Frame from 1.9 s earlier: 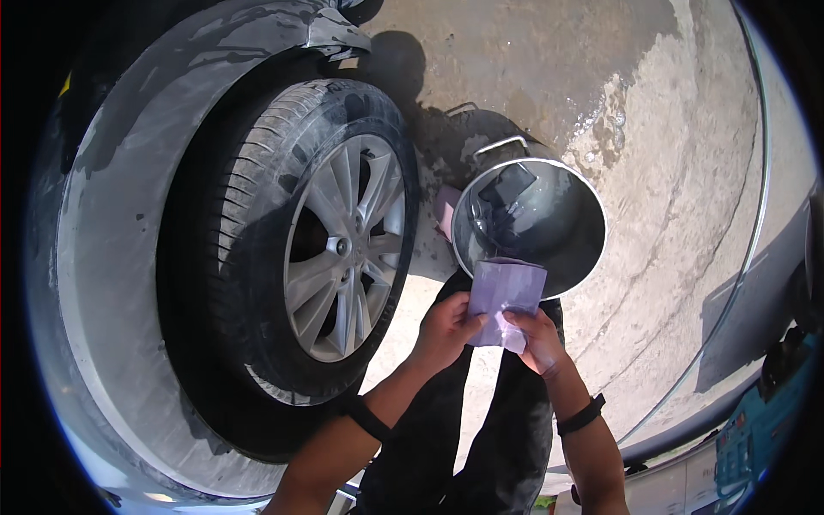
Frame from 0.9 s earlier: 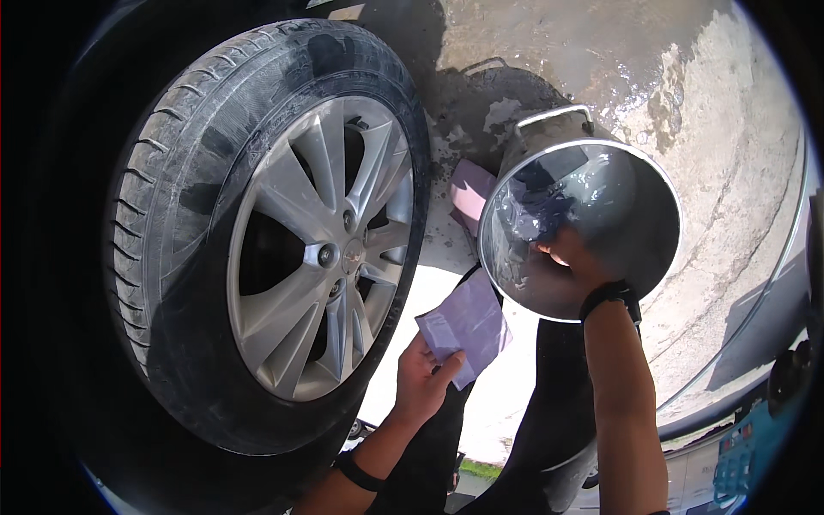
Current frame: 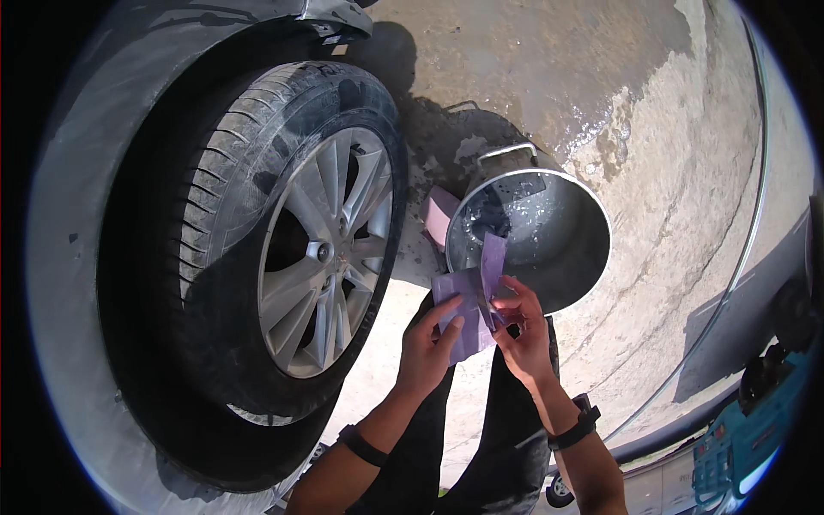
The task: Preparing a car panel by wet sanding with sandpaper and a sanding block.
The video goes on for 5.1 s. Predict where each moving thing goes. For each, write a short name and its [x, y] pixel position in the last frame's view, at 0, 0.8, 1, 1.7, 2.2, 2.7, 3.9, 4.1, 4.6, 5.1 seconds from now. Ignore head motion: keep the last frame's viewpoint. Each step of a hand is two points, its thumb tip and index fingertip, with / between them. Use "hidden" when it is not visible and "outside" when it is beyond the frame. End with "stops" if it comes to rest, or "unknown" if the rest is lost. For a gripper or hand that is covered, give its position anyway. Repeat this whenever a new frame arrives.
purple sandpaper sheet: [460, 309] [406, 307] [428, 313] [457, 319] [487, 359] [448, 349] [471, 339] [473, 345] [477, 359] [483, 345]
creased dark purple sandpaper: [492, 273] [427, 224] stops
pale pink sandpaper sheet: hidden hidden hidden [505, 259] [489, 301] [465, 289] [497, 264] [496, 266] [482, 278] [477, 290]
black sandpaper with yellow backing: hidden hidden hidden [545, 246] [538, 275] [559, 267] [496, 300] [486, 316] [475, 324] [539, 303]
left hand: [460, 323]/[459, 301] [396, 316]/[396, 296] [417, 323]/[418, 303] [455, 332]/[451, 309] [483, 321]/[481, 314] [452, 320]/[446, 319] [478, 310]/[485, 302] [472, 316]/[482, 307] [464, 335]/[471, 321] [474, 320]/[469, 313]
right hand: [493, 324]/[497, 300] [504, 219]/[516, 205] [536, 202]/[546, 198] [538, 268]/[542, 249] [546, 296]/[539, 284] [556, 282]/[555, 272] [511, 362]/[499, 338] [492, 370]/[487, 345] [477, 334]/[502, 305] [555, 335]/[558, 327]

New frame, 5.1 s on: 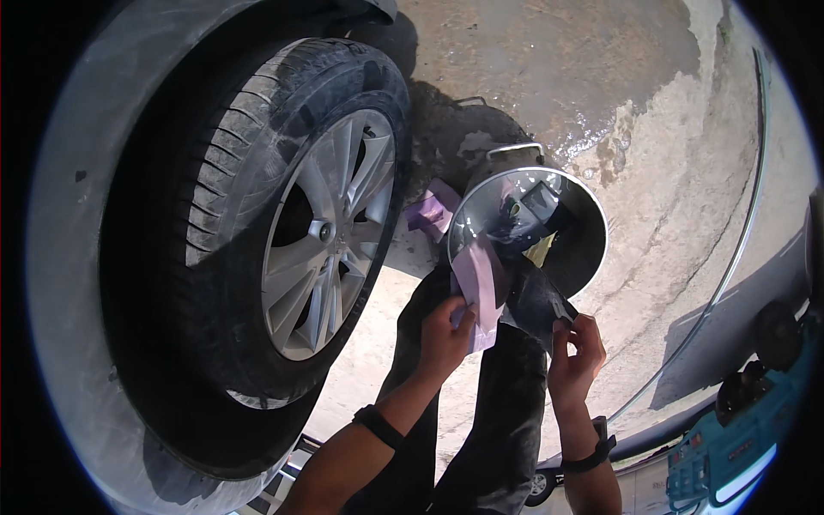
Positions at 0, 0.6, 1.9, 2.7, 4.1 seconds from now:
purple sandpaper sheet: [479, 335] hidden [483, 364] [457, 288] hidden
pale pink sandpaper sheet: [476, 281] [522, 295] [503, 350] [485, 252] [478, 276]
black sandpaper with yellow backing: [538, 296] [486, 307] [504, 308] [483, 297] [479, 330]
left hand: [472, 309]/[466, 303] [460, 315]/[472, 306] [498, 334]/[492, 325] [478, 314]/[476, 296] [467, 329]/[465, 317]
right hand: [552, 328]/[556, 320] [481, 385]/[482, 376] [495, 334]/[518, 284] [473, 343]/[488, 300] [551, 317]/[548, 307]

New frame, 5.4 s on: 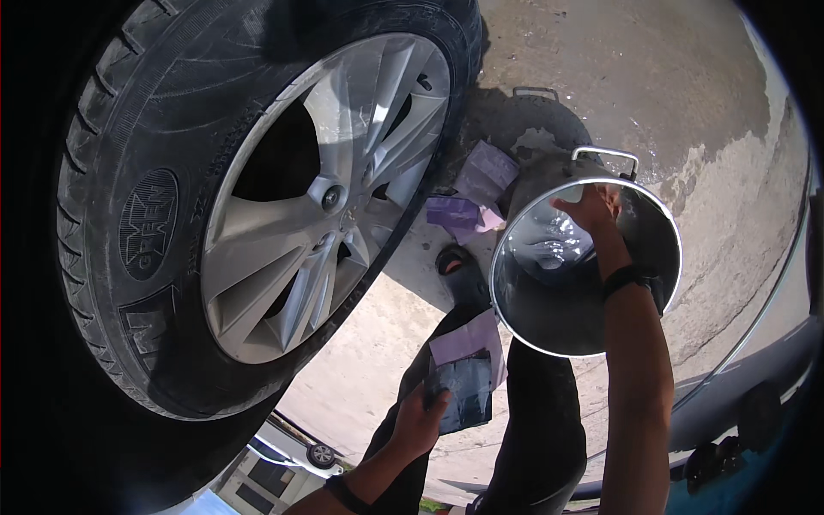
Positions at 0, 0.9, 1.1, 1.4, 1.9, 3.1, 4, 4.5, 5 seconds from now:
pale pink sandpaper sheet: [469, 341] [491, 348] [487, 343] [477, 343] [472, 335] [465, 351] [477, 349] stops
black sandpaper with yellow backing: [461, 391] [476, 403] [476, 394] [469, 400] [463, 392] [461, 407] [466, 391] [460, 392] [463, 406]
green perforated sanding disc: hidden [548, 237] [561, 204] [528, 271] [561, 209] [472, 265] [433, 207] stops
black sanding block: [604, 225] [604, 225] [604, 225] [604, 225] hidden hidden hidden hidden [584, 221]
left hand: [447, 395]/[445, 381] [461, 402]/[462, 391] [462, 399]/[461, 387] [455, 400]/[454, 387] [449, 392]/[450, 384] [450, 404]/[453, 390] [454, 393]/[456, 387] [449, 390]/[450, 385] [450, 407]/[448, 400]
right hand: [558, 212]/[584, 186] [560, 247]/[566, 233] [569, 182]/[573, 183] [528, 281]/[544, 278] [563, 193]/[583, 189] [475, 327]/[481, 309] [594, 249]/[597, 240] [554, 210]/[562, 206] [537, 259]/[530, 258]

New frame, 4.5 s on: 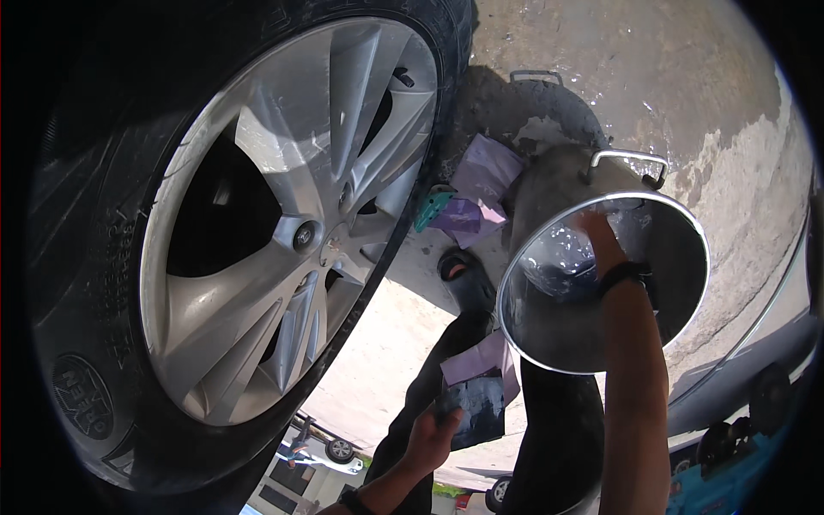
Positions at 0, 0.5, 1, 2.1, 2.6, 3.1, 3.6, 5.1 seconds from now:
pale pink sandpaper sheet: [480, 360] [481, 360] [517, 329] hidden hidden [558, 230] stops
black sandpaper with yellow backing: [471, 411] [475, 428] [501, 457] hidden hidden hidden hidden [633, 492]
black sanding block: hidden [606, 233] [619, 236] hidden hidden hidden hidden [629, 485]
teal sanding pad: hidden [582, 249] [625, 307] hidden hidden hidden hidden hidden
left hand: [459, 411]/[460, 404] [461, 430]/[459, 421] [483, 465]/[490, 439] unknown
right hand: [561, 203]/[570, 198] [550, 271]/[542, 267] [578, 392]/[583, 352] unknown

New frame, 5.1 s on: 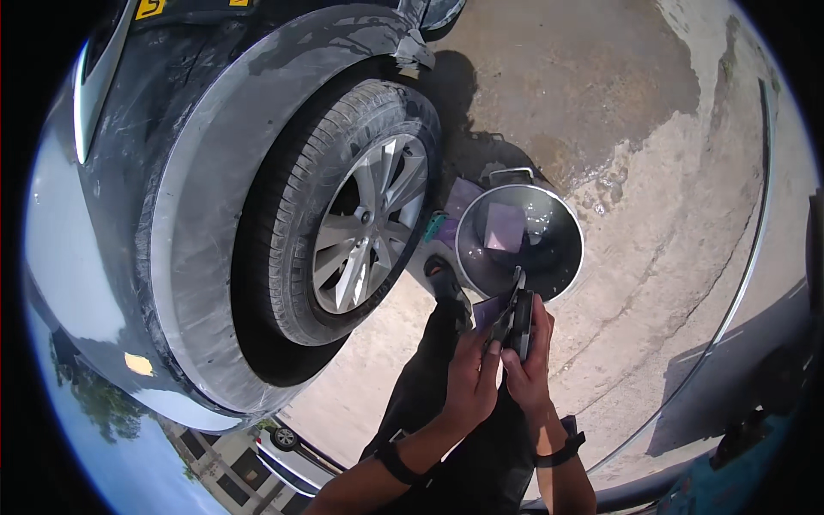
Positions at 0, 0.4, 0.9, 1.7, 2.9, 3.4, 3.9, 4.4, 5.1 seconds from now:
purple sandpaper sheet: [488, 313] [498, 316] [462, 334] [138, 416] [111, 379] stops
black sandpaper with yellow backing: [511, 309] [522, 314] [518, 337] [454, 398] [258, 510] [237, 440] outside outside outside
black sanding block: [523, 324] [530, 323] hidden hidden [281, 510] outside outside outside outside
left hand: [495, 346]/[498, 327] [505, 351]/[511, 325] [483, 369]/[476, 329] [149, 433]/[123, 417] outside/[225, 485] [204, 431]/[252, 405] outside/[220, 509] outside outside
right hand: [496, 351]/[531, 298] [518, 345]/[540, 298] [548, 331]/[512, 313] [502, 427]/[456, 367] outside/[296, 493] outside outside outside outside

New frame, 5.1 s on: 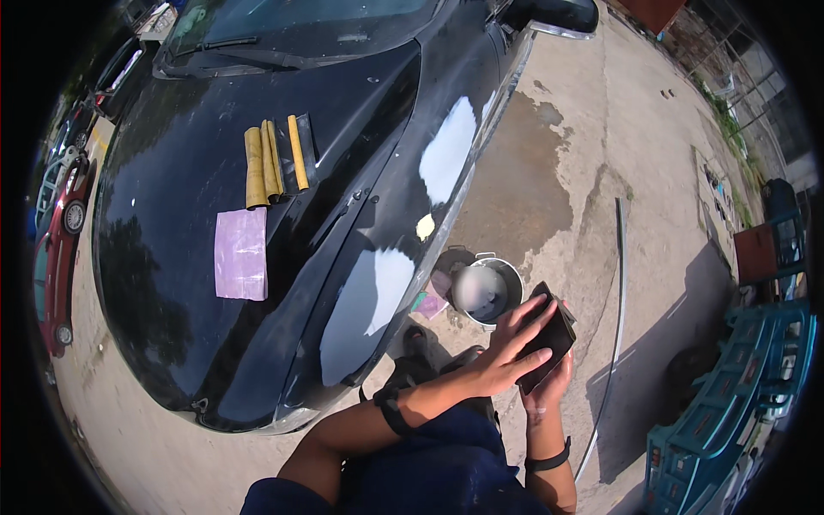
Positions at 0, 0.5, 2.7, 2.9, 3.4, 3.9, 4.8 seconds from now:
black sandpaper with yellow backing: [543, 337] [538, 330] [467, 301] [482, 290] [434, 258] [429, 234] [427, 232]
black sanding block: [546, 342] [538, 333] hidden [482, 291] [434, 260] [428, 236] [427, 233]
left hand: [544, 351]/[547, 303] [542, 344]/[524, 289] [364, 200]/[371, 150] [380, 205]/[391, 161] [438, 157]/[446, 122] [440, 152]/[457, 126] [447, 152]/[463, 129]
right hand: [569, 341]/[556, 307] [577, 335]/[543, 303] [470, 297]/[479, 296] [473, 287]/[485, 284] [421, 264]/[444, 245] [408, 247]/[434, 224] [405, 246]/[428, 222]

